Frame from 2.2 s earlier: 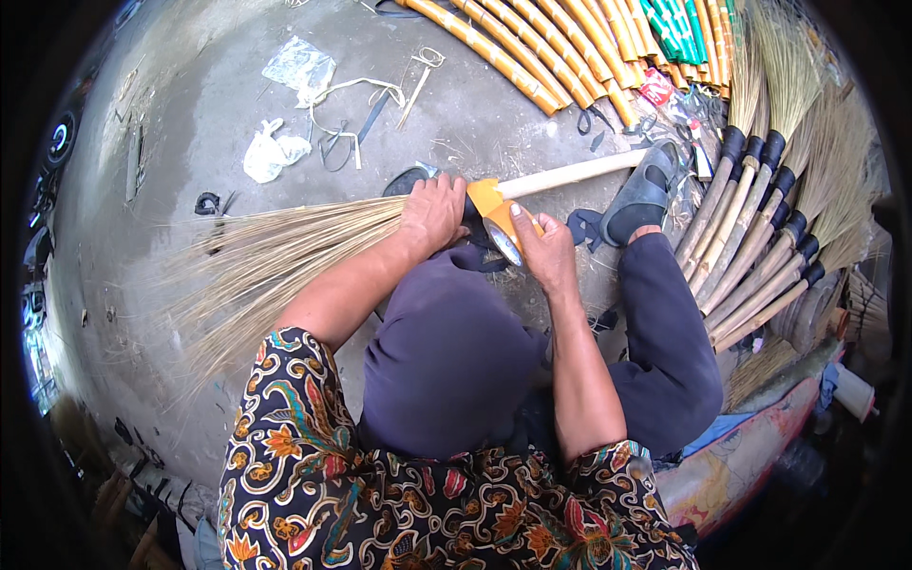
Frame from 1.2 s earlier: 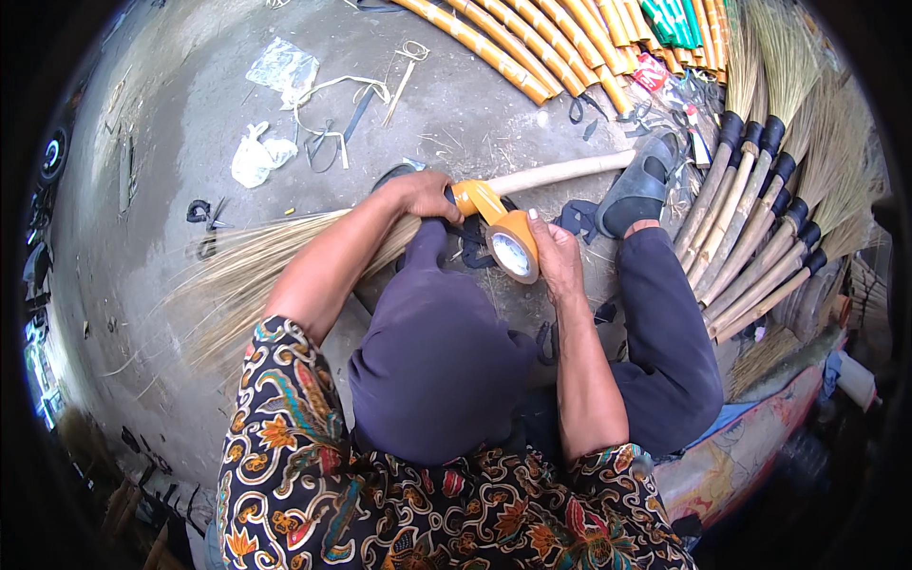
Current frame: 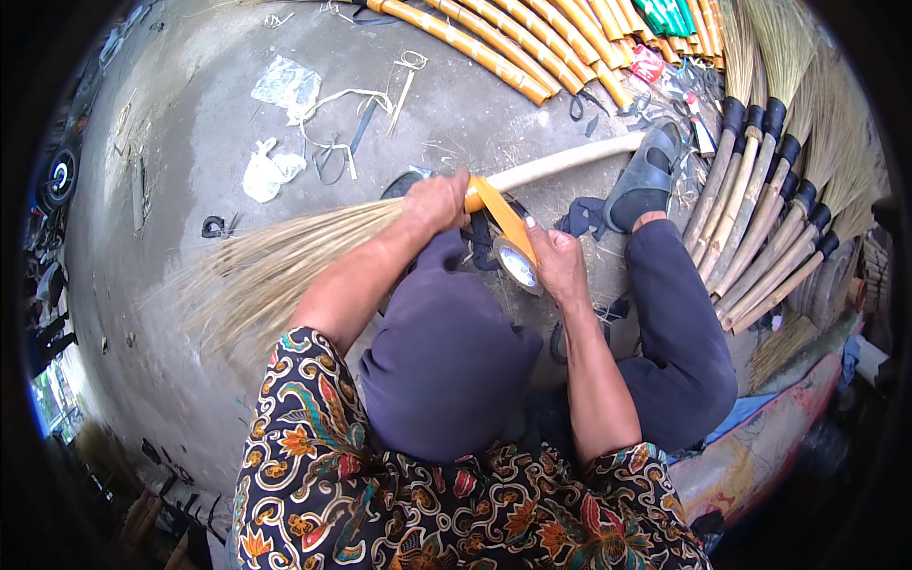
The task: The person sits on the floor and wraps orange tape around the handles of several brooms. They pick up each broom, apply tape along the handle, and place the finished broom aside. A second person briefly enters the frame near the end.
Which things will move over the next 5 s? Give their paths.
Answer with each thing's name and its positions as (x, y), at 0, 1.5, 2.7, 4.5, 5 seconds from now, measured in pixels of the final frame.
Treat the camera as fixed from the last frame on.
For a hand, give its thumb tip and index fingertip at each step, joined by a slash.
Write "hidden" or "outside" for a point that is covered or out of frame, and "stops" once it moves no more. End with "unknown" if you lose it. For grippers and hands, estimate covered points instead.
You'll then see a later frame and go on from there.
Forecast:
roll of orange tape: (519, 264) (517, 253) (517, 232) (519, 259) (516, 262)
left hand: (464, 221)/(459, 187) (477, 223)/(475, 196) (482, 227)/(470, 185) (482, 221)/(462, 196) (473, 228)/(460, 201)
right hand: (528, 219)/(519, 247) (533, 211)/(517, 235) (530, 196)/(516, 218) (523, 224)/(521, 253) (516, 237)/(527, 266)

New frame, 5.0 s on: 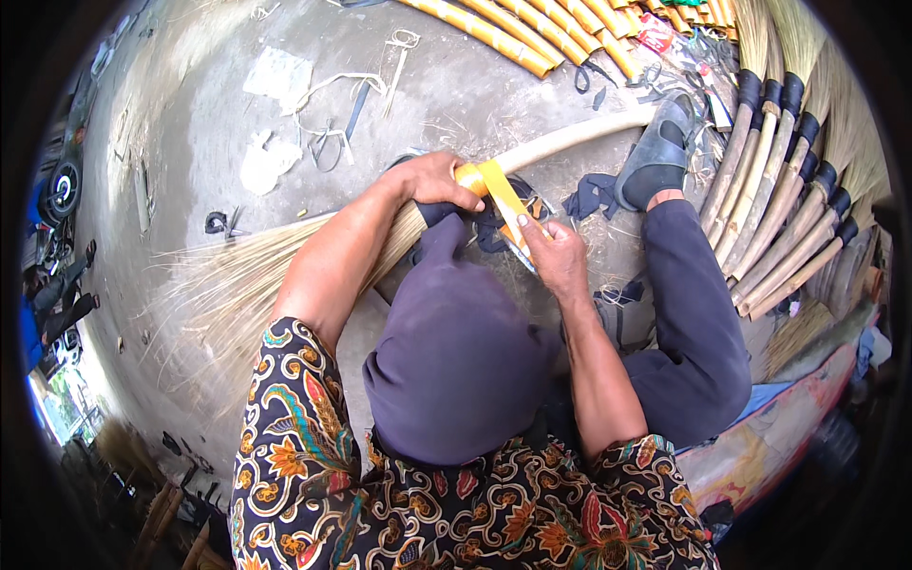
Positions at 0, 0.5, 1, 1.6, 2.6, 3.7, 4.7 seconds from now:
grass broom with orange-taped handle: (439, 195) (436, 186) (435, 190) (442, 206) (439, 207) (426, 204) (412, 205)
roll of orange tape: (522, 245) (521, 217) (521, 232) (519, 235) (514, 205) (519, 202) (548, 209)
left hand: (475, 210)/(462, 182) (472, 203)/(453, 164) (471, 204)/(449, 171) (487, 213)/(468, 178) (480, 217)/(463, 192) (472, 216)/(481, 186) (480, 196)/(471, 170)
right hand: (520, 219)/(534, 249) (513, 195)/(528, 221) (510, 218)/(527, 239) (506, 226)/(529, 244) (495, 200)/(528, 207) (505, 203)/(534, 212) (537, 204)/(562, 219)

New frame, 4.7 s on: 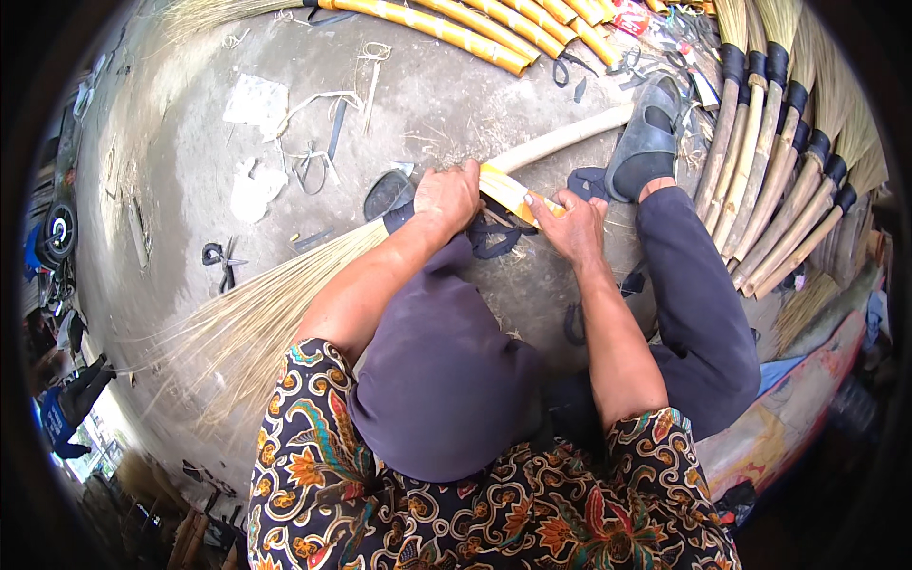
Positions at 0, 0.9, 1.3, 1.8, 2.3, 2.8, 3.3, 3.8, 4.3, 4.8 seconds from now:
grass broom with orange-taped handle: (402, 219) (381, 241) (374, 236) (388, 246) (403, 241) (349, 250) (407, 232) (314, 242) (516, 96) (581, 189)
roll of orange tape: (539, 209) (553, 213) (552, 212) (562, 216) (558, 210) (563, 209) (562, 212) (557, 186) (791, 140) (669, 215)
left hand: (468, 202)/(457, 178) (471, 212)/(458, 205) (476, 190)/(462, 176) (497, 219)/(472, 220) (480, 187)/(459, 193) (489, 189)/(464, 186) (491, 189)/(471, 211) (474, 178)/(451, 197) (622, 192)/(589, 73) (615, 222)/(599, 184)
right hand: (526, 206)/(554, 218) (538, 201)/(563, 218) (538, 202)/(560, 217) (544, 204)/(568, 221) (543, 198)/(565, 215) (549, 194)/(568, 214) (545, 196)/(566, 213) (540, 183)/(568, 192) (771, 133)/(795, 156) (666, 206)/(675, 221)

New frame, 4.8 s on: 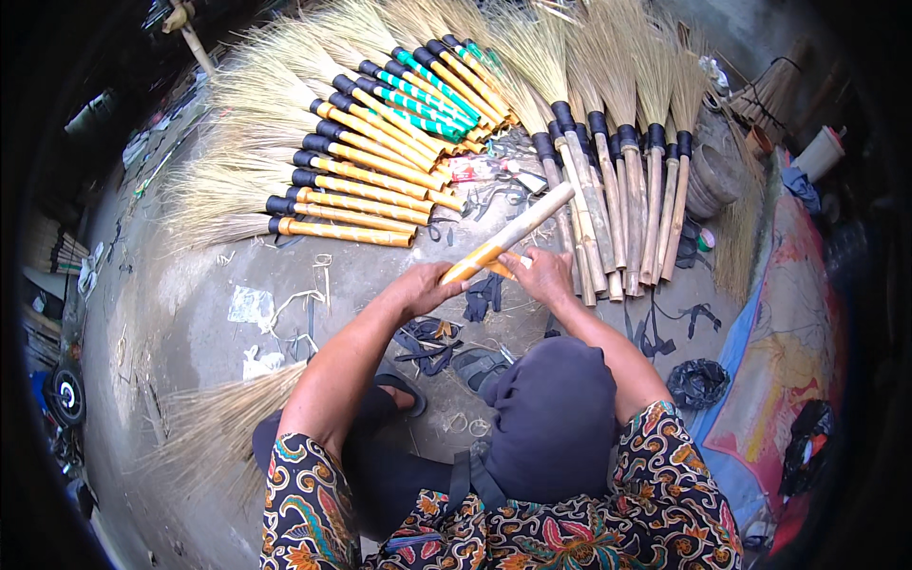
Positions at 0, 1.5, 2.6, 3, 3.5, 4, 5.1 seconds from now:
grass broom with orange-taped handle: (445, 281) (347, 375) (340, 408) (338, 400) (345, 386) (349, 371) (367, 308)
roll of orange tape: (513, 266) (533, 332) (509, 335) (518, 327) (535, 323) (550, 326) (580, 288)
left hand: (469, 285)/(459, 275) (492, 313)/(480, 329) (476, 332)/(453, 332) (474, 326)/(460, 331) (494, 324)/(470, 330) (508, 311)/(484, 324) (536, 264)/(530, 262)
right hand: (500, 260)/(525, 269) (521, 324)/(540, 332) (495, 314)/(520, 326) (510, 322)/(529, 329) (521, 319)/(540, 328) (540, 315)/(554, 324) (565, 280)/(584, 280)

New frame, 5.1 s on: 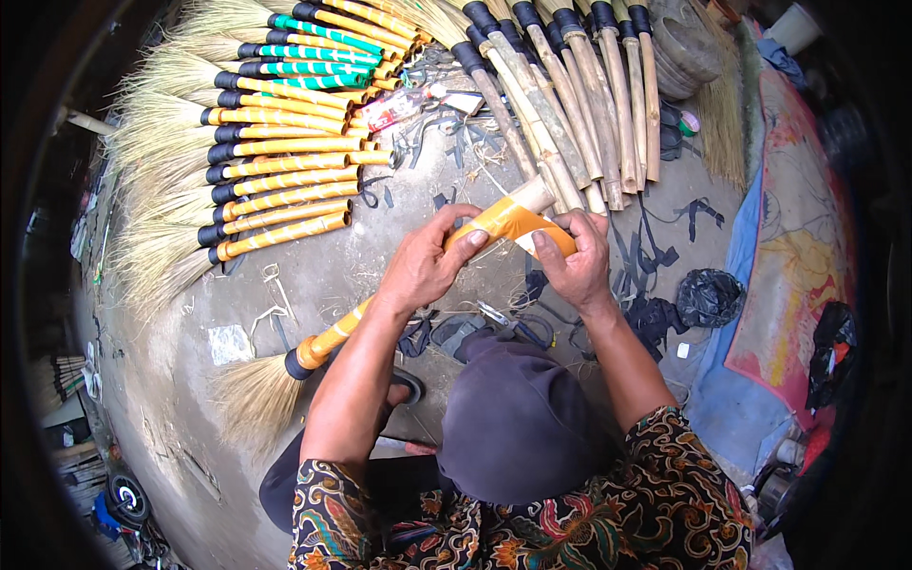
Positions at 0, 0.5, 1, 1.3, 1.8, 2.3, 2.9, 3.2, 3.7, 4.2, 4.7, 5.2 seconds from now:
grass broom with orange-taped handle: (302, 361) (268, 348) (254, 360) (346, 405) (245, 419) (195, 482) (399, 197) (276, 352) (271, 325) (214, 251) (206, 251) (241, 258)
roll of orange tape: (549, 241) (559, 235) (545, 268) (548, 284) (608, 403) (573, 251) (585, 331) (580, 343) stops
left hand: (482, 231)/(477, 223) (502, 237)/(479, 209) (496, 338)/(423, 251) (419, 529)/(317, 513) unknown
right hand: (526, 238)/(551, 227) (544, 227)/(579, 221) (547, 351)/(592, 290) (521, 468)/(606, 397) outside (563, 393)/(633, 370) (564, 283)/(592, 258) (623, 224)/(595, 143) (646, 147)/(634, 132) (510, 291)/(527, 274) (477, 311)/(481, 298) (461, 312)/(474, 302)

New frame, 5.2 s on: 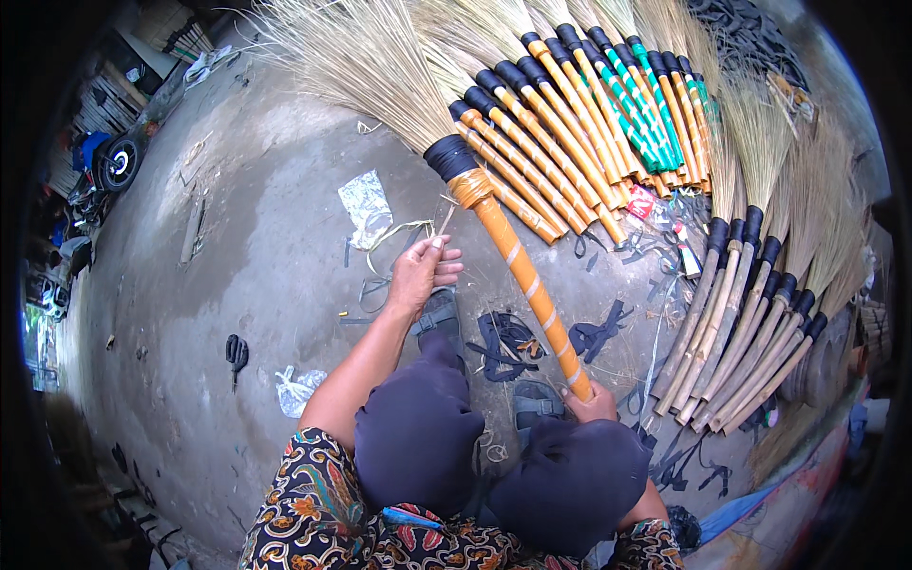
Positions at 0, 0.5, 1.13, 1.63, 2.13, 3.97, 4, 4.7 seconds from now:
grass broom with orange-taped handle: (453, 161) (457, 94) (460, 87) stops
roll of orange tape: (589, 483) (589, 483) (589, 483) (589, 483) (589, 483) (669, 370) (676, 359) (638, 284)
grass broom with bare bamboo handle: (752, 225) (752, 225) (752, 225) (754, 226) (754, 211) (495, 324) (495, 324) hidden
left hand: (441, 241)/(450, 243) (456, 339)/(458, 346) (428, 323)/(432, 331) (406, 334)/(409, 342) (412, 295)/(408, 293) (511, 290)/(507, 273) (524, 278)/(522, 263) (592, 331)/(609, 305)
right hand: (564, 392)/(575, 393) (584, 217)/(609, 198) (676, 417)/(688, 420) (700, 366)/(709, 369) (703, 363)/(713, 367) (646, 414)/(656, 399) (653, 398)/(664, 381) (637, 323)/(670, 290)

